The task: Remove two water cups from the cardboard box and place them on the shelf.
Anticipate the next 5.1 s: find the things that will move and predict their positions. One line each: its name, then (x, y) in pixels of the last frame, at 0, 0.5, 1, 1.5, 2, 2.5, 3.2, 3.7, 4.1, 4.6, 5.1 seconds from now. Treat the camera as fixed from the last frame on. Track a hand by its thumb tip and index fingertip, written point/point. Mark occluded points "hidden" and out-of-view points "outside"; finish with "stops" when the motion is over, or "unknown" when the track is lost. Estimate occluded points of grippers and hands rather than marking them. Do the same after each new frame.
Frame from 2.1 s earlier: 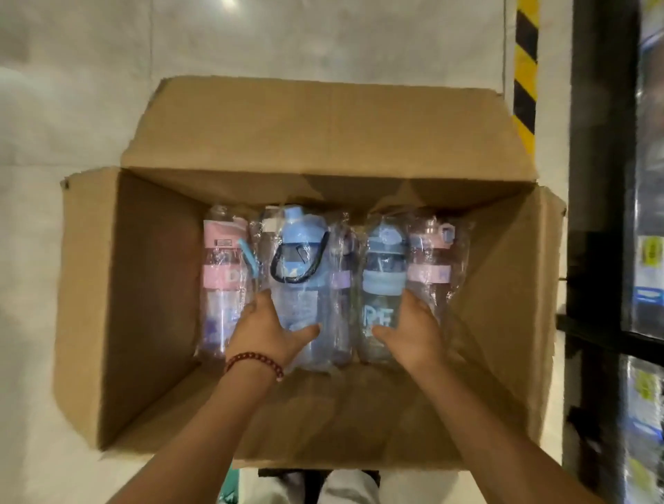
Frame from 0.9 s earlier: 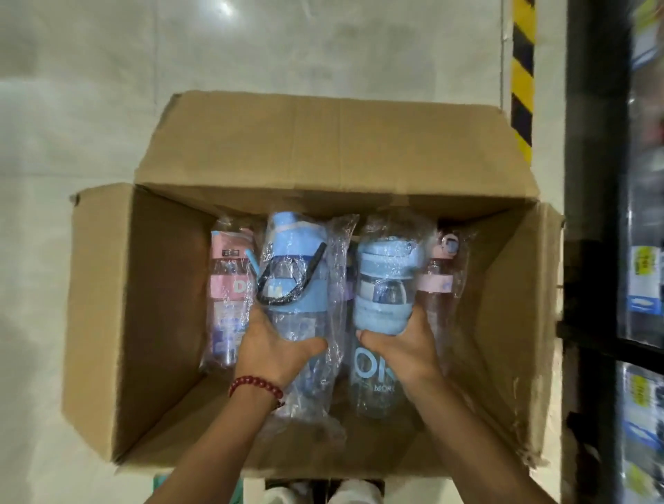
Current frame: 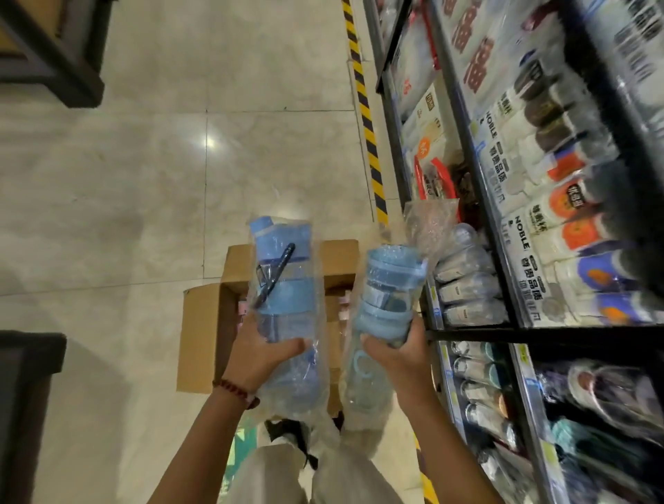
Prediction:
blue bottle with black handle: (288, 312) (373, 331) outside hidden hidden hidden hidden hidden hidden hidden hidden
light blue bottle with MORE lettering: (382, 330) (550, 377) outside hidden hidden hidden hidden hidden hidden hidden hidden
left hand: (315, 344)/(291, 300) (426, 431)/(384, 300) outside/(540, 476) unknown
right hand: (361, 341)/(386, 302) (511, 406)/(557, 337) outside unknown

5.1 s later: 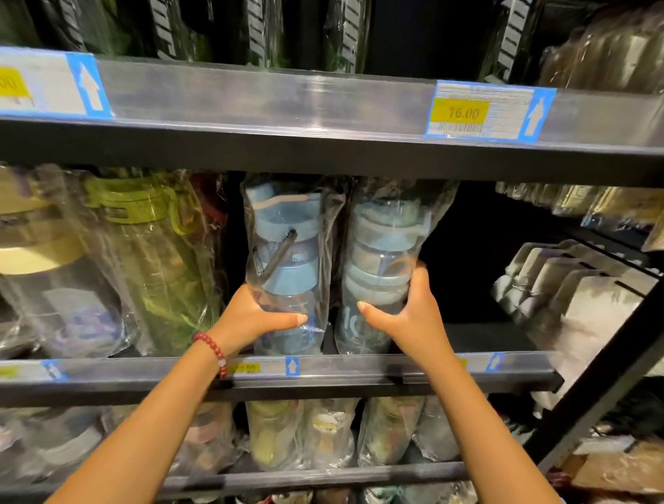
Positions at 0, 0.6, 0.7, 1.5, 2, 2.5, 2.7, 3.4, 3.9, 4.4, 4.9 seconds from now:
blue bottle with black handle: (288, 272) (280, 278) (279, 277) (274, 271) (271, 270) (269, 275) (269, 275) hidden hidden hidden hidden
light blue bottle with MORE lettering: (379, 275) (380, 277) (380, 277) (366, 275) (356, 274) (356, 269) (356, 269) hidden hidden hidden hidden
left hand: (316, 323)/(308, 286) (300, 336)/(299, 266) (309, 333)/(283, 264) (300, 312)/(268, 305) (296, 316)/(258, 283) (269, 402)/(227, 351) outside/(179, 489) outside unknown
right hand: (358, 304)/(387, 269) (331, 325)/(398, 265) (337, 322)/(396, 269) (337, 323)/(371, 277) (330, 326)/(362, 279) (327, 389)/(344, 339) (251, 500)/(245, 450) outside unknown

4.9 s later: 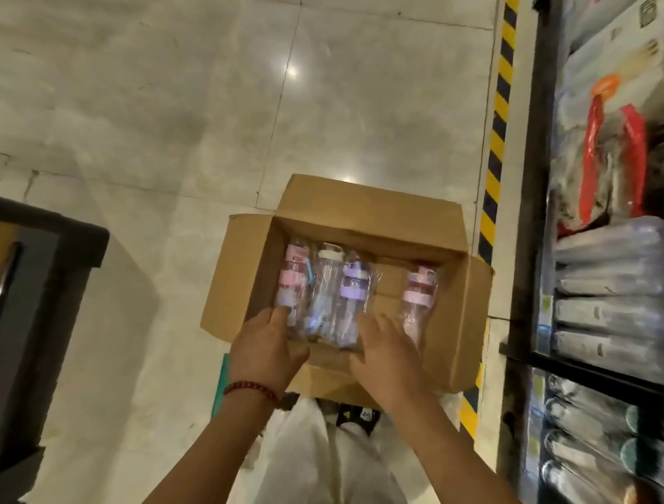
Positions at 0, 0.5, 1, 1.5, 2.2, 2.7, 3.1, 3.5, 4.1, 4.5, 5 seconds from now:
pink bottle with blue handle: (294, 283) (294, 283) (296, 290) (311, 294) (336, 304) hidden hidden hidden hidden hidden hidden
clear CHEER bottle with white lid: (325, 291) (325, 291) (327, 288) (347, 301) (433, 341) hidden hidden hidden hidden hidden hidden
left hand: (304, 342)/(293, 315) (303, 306)/(284, 286) (312, 302)/(296, 292) (320, 310)/(302, 290) (362, 344)/(316, 280) unknown
right hand: (352, 344)/(352, 310) (324, 302)/(331, 286) (314, 294)/(336, 284) (330, 299)/(352, 291) (394, 349)/(460, 305) unknown

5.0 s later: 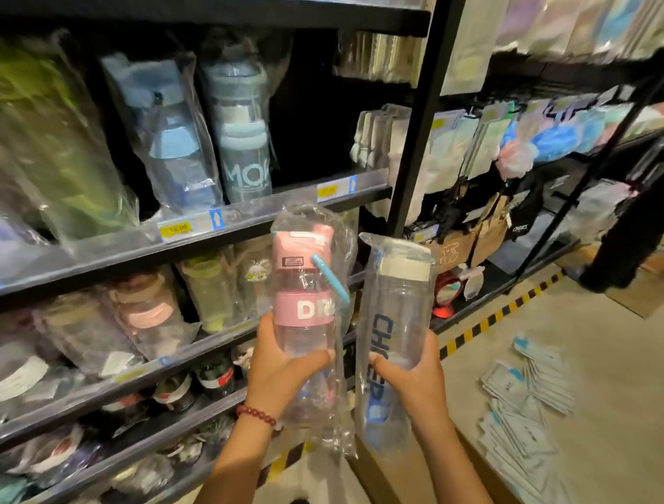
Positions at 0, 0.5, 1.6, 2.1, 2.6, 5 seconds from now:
pink bottle with blue handle: (307, 325) (316, 197) (314, 120) (317, 117) (317, 119) (305, 106)
clear CHEER bottle with white lid: (395, 341) (381, 212) (365, 117) (356, 111) (359, 108) (333, 105)
left hand: (335, 358)/(300, 311) (336, 229)/(308, 197) (315, 132)/(307, 141) (329, 138)/(319, 146) (331, 151)/(320, 150) (312, 143)/(299, 135)
right hand: (366, 354)/(405, 318) (353, 220)/(390, 199) (350, 97)/(350, 116) (335, 128)/(352, 105) (338, 134)/(360, 105) (320, 145)/(334, 127)

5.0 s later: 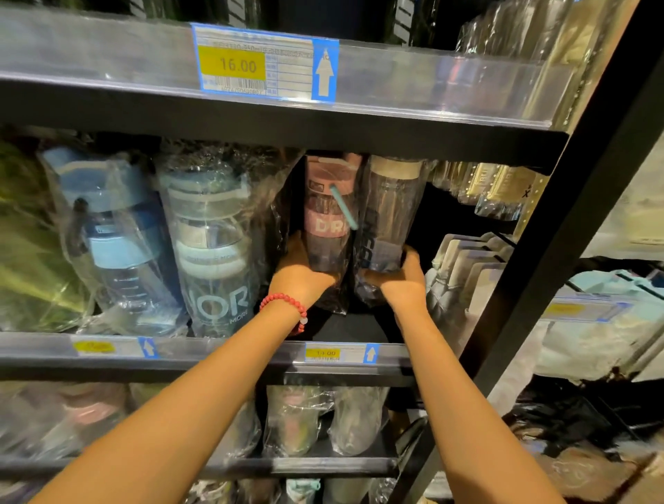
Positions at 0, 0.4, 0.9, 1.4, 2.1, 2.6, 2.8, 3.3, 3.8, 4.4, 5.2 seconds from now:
clear CHEER bottle with white lid: (386, 229) (397, 220) stops
left hand: (334, 274)/(323, 257) (194, 393)/(178, 347) outside unknown
right hand: (358, 272)/(392, 249) (238, 357)/(249, 307) outside unknown

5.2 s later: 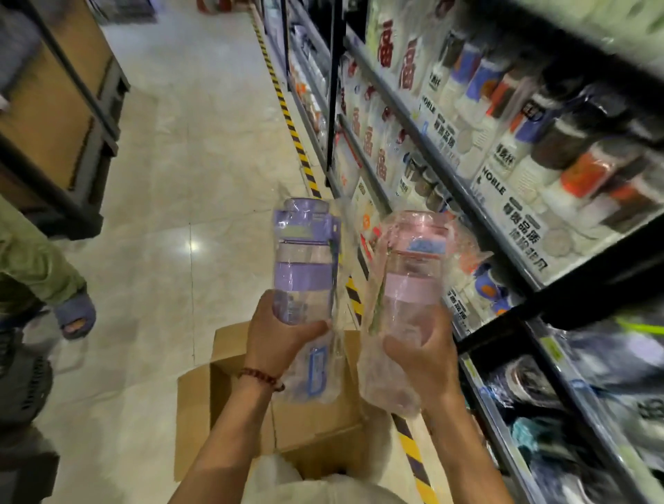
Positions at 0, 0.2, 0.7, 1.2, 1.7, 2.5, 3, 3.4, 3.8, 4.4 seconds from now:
purple bottle: (305, 296) (331, 288) (388, 343) outside hidden hidden hidden hidden hidden hidden
pink bottle with pink band: (408, 310) (456, 324) (551, 484) outside hidden hidden hidden hidden hidden hidden
left hand: (332, 325)/(302, 302) (361, 325)/(330, 294) (399, 411)/(387, 341) outside unknown
right hand: (382, 342)/(414, 299) (422, 356)/(456, 302) (476, 470)/(586, 465) outside unknown

